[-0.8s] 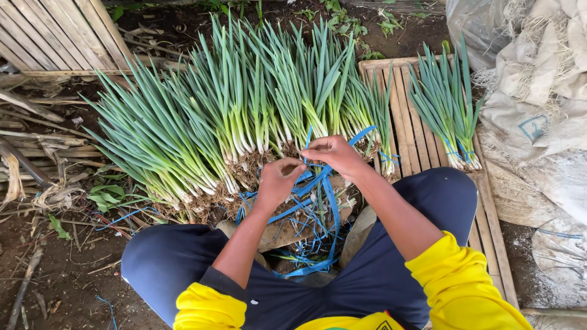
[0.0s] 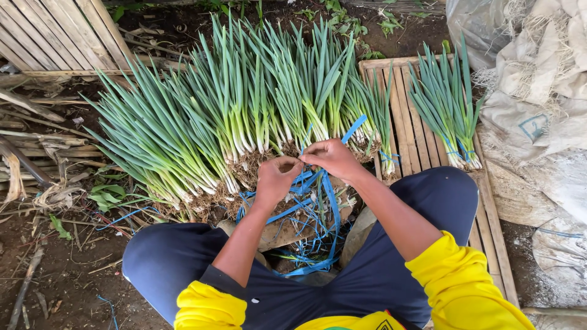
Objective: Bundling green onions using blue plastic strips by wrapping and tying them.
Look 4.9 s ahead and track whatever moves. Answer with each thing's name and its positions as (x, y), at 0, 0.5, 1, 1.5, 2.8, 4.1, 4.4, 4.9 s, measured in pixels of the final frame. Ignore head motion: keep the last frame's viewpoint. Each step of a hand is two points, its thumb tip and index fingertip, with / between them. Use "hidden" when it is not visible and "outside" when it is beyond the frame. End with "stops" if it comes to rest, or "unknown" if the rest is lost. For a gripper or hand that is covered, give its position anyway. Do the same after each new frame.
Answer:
thin blue plastic strip: (304, 154) (306, 149) (310, 156) (304, 163) (337, 138) (304, 158) (305, 159) (323, 144)
left hand: (298, 163)/(301, 164) (302, 168)/(303, 170) (304, 174)/(304, 175) (299, 163)/(299, 160) (306, 181)/(307, 180) (302, 165)/(303, 163) (301, 165)/(304, 164) (307, 174)/(309, 173)
right hand: (305, 160)/(302, 158) (306, 154)/(303, 155) (315, 140)/(312, 140) (305, 156)/(300, 154) (366, 98)/(361, 98) (309, 154)/(304, 150) (308, 160)/(304, 158) (332, 128)/(328, 129)

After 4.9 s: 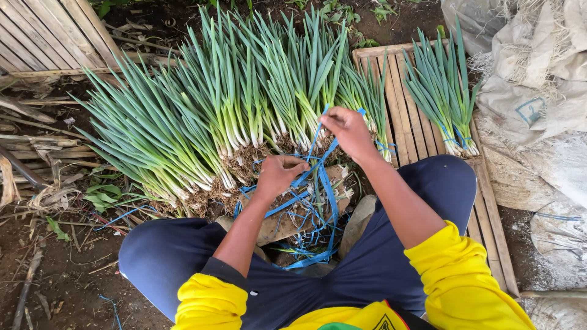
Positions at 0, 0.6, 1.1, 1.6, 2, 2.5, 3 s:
thin blue plastic strip: (316, 136) (368, 104) (390, 98) (373, 120) (365, 142) (362, 165) hidden
left hand: (302, 166)/(304, 165) (303, 175)/(305, 175) (296, 183)/(297, 181) (276, 190)/(276, 190) (250, 153)/(246, 154) (239, 140)/(232, 132) (245, 140)/(237, 130)
right hand: (325, 119)/(321, 120) (395, 77)/(389, 79) (422, 72)/(419, 73) (403, 71)/(405, 73) (319, 118)/(316, 118) (312, 125)/(322, 123) (306, 132)/(317, 132)

